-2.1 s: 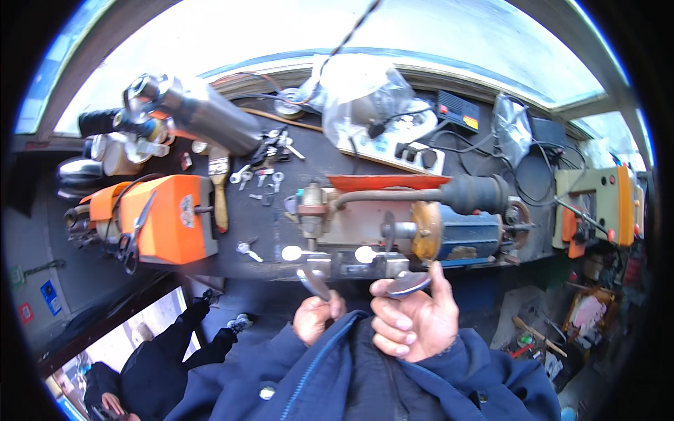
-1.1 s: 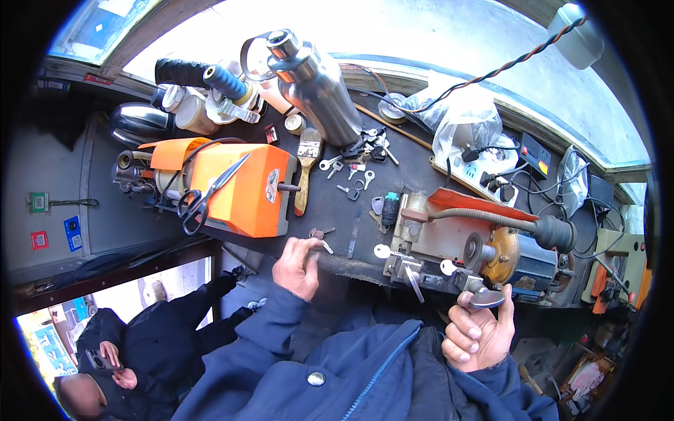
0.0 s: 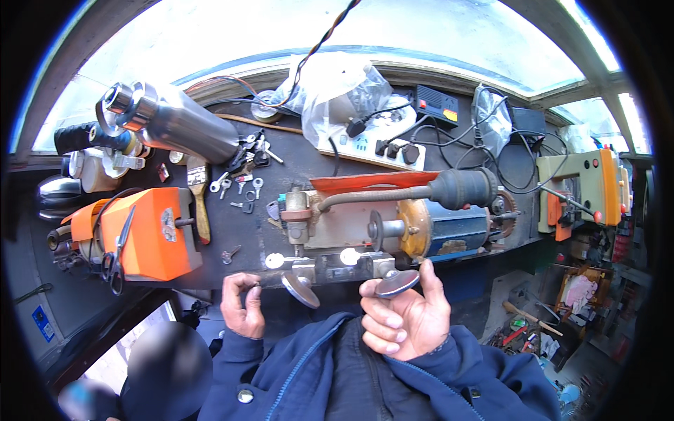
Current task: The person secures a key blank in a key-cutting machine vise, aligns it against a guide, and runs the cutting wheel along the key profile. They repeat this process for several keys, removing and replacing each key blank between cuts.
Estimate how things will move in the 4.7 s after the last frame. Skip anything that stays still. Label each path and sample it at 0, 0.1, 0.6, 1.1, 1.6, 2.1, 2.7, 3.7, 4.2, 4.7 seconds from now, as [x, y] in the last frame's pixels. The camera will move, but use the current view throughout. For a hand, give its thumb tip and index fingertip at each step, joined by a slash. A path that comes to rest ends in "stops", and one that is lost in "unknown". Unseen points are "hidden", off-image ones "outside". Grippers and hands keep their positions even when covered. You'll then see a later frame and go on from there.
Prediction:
left hand: [256, 287]/[253, 283] [257, 289]/[255, 284] [282, 302]/[286, 285] [307, 317]/[308, 312] [321, 314]/[333, 311] [327, 310]/[340, 300] [330, 307]/[331, 277] [341, 284]/[340, 251] [347, 264]/[350, 240] [354, 252]/[363, 245]
right hand: [431, 259]/[360, 288] [433, 259]/[360, 288] [432, 257]/[358, 288] [429, 257]/[357, 288] [426, 259]/[357, 292] [423, 256]/[355, 294] [421, 257]/[349, 295] [414, 255]/[355, 291] [416, 252]/[357, 288] [397, 246]/[383, 307]

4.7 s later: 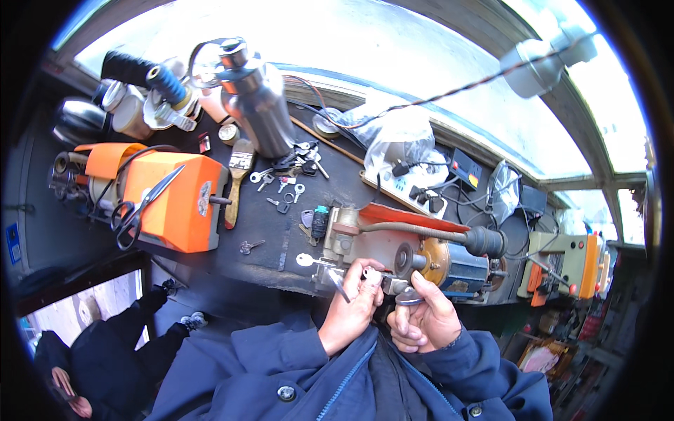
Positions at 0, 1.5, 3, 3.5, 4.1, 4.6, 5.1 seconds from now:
silver round-headed key: [373, 276] [370, 275] [268, 273] [263, 250] stops
silver round-headed key: hidden hidden hidden hidden hidden [349, 326] [348, 287]
left hand: [379, 273]/[383, 269] [371, 266]/[377, 264] [273, 275]/[275, 265] [238, 294]/[296, 280] [306, 319]/[348, 306] [343, 325]/[348, 309] [340, 298]/[343, 278]
right hand: [421, 275]/[403, 321] [398, 273]/[407, 317] [404, 317]/[420, 284] [356, 344]/[347, 332] [331, 347]/[329, 337] [365, 327]/[362, 322] [382, 320]/[373, 318]

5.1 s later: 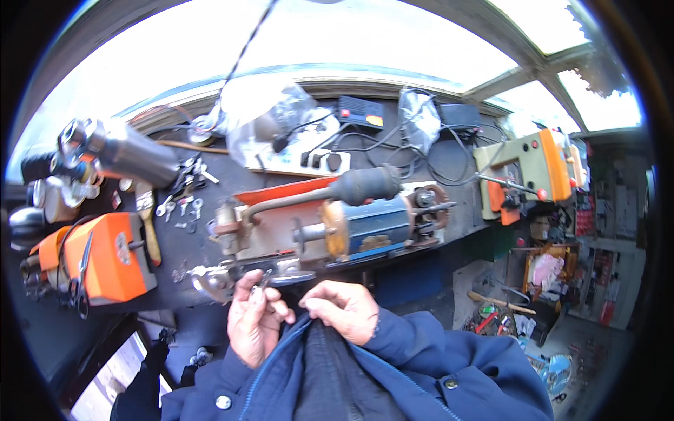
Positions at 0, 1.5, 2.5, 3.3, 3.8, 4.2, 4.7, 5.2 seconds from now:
silver round-headed key: [262, 282] [312, 253] [306, 250] [312, 289] [296, 298] [298, 300] [285, 300] [270, 276]
left hand: [257, 295]/[256, 275] [284, 322]/[296, 319] [283, 318]/[294, 316] [304, 315]/[308, 306] [306, 315]/[311, 304] [307, 312]/[310, 301] [274, 302]/[279, 300] [259, 286]/[266, 264]
right hand: [309, 303]/[302, 303] [325, 254]/[315, 261] [317, 252]/[311, 260] [329, 289]/[318, 282] [310, 304]/[295, 283] [312, 305]/[298, 285] [307, 299]/[297, 288] [314, 298]/[317, 257]

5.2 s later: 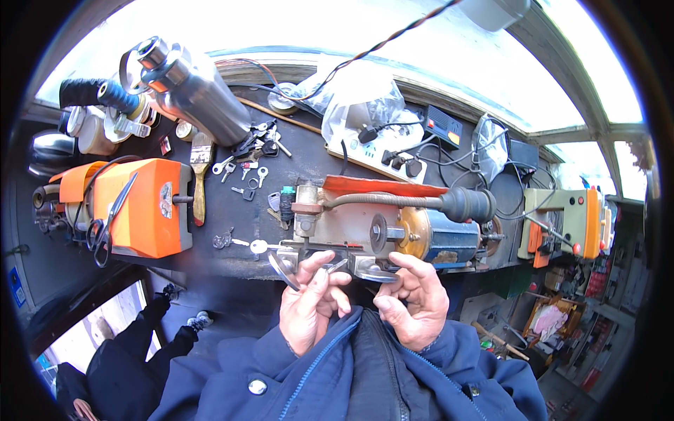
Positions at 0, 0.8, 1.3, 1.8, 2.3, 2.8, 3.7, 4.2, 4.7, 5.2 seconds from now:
silver round-headed key: [333, 266] [350, 258] [338, 260] [337, 257] [333, 261] [352, 259] stops
metal key vise carriage: [321, 260] [324, 256] [325, 260] [324, 259] [328, 269] [348, 267] [349, 265] stops
round metal clamp knob: [376, 275] [376, 272] [375, 269] [372, 280] [367, 300] [393, 294] [401, 290] [400, 286] [411, 275] [405, 279]
left hand: [320, 274]/[330, 253] [346, 264]/[355, 250] [337, 266]/[349, 251] [337, 265]/[345, 251] [333, 259]/[343, 249] [352, 255]/[361, 247] [361, 258]/[371, 253] [361, 258]/[373, 253] [357, 255]/[370, 252] [356, 254]/[369, 251]
right hand: [381, 299]/[393, 259] [374, 298]/[375, 271] [357, 282]/[384, 297] [364, 258]/[347, 315] [363, 292]/[344, 320] [390, 282]/[364, 309] [400, 277]/[379, 308] [405, 273]/[396, 326] [385, 285]/[386, 318] [389, 298]/[416, 309]

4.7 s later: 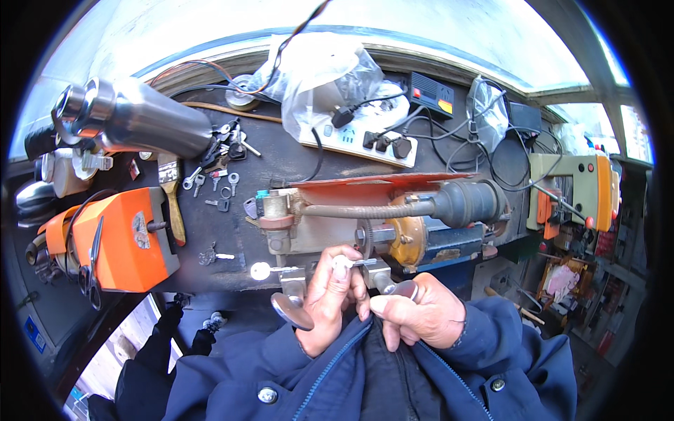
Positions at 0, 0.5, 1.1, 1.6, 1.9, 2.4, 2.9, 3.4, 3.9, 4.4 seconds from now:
round metal clamp knob: [402, 293] [395, 295] [394, 295] [395, 295] [395, 290] [386, 306] [387, 308] [396, 318] [389, 326] [391, 326]
left hand: [343, 264]/[359, 255] [341, 264]/[358, 254] [343, 263]/[360, 254] [341, 262]/[359, 255] [344, 264]/[358, 254] [348, 271]/[353, 249] [367, 307]/[354, 265] [366, 298]/[369, 262] [372, 296]/[371, 262] [373, 299]/[370, 260]
right hand: [375, 299]/[381, 332] [382, 311]/[414, 317] [383, 308]/[414, 316] [384, 309]/[414, 314] [378, 304]/[405, 320] [389, 290]/[359, 326] [388, 288]/[360, 340] [370, 328]/[368, 353] [386, 303]/[367, 345] [393, 303]/[376, 348]

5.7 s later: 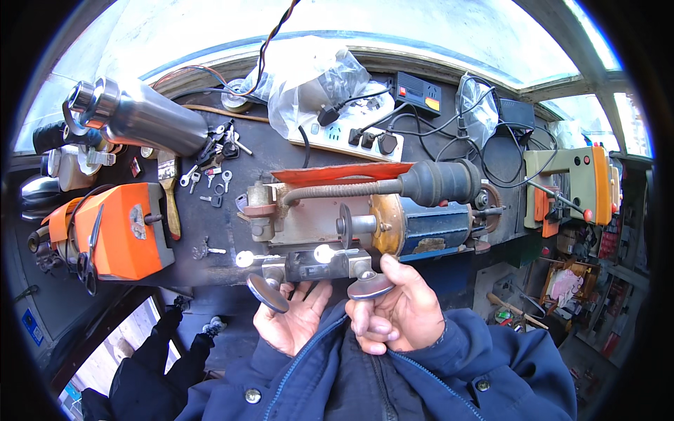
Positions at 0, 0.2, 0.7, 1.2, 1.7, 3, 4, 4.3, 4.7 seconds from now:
silver round-headed key: [211, 250] [211, 250] [210, 254] [214, 265] [216, 265] [254, 345] hidden hidden hidden
left hand: [274, 285]/[296, 278] [283, 296]/[297, 289] [214, 266]/[211, 255] [216, 268]/[212, 259] [212, 251]/[205, 244] [250, 341]/[265, 320] [284, 305]/[299, 298] [294, 299]/[310, 299] [298, 303]/[310, 290]
right hand: [392, 256]/[361, 324] [418, 252]/[373, 327] [407, 296]/[359, 348] [366, 336]/[333, 358] [331, 342]/[311, 361] [280, 347]/[278, 336] [397, 256]/[322, 298] [393, 250]/[315, 297] [395, 252]/[314, 291]

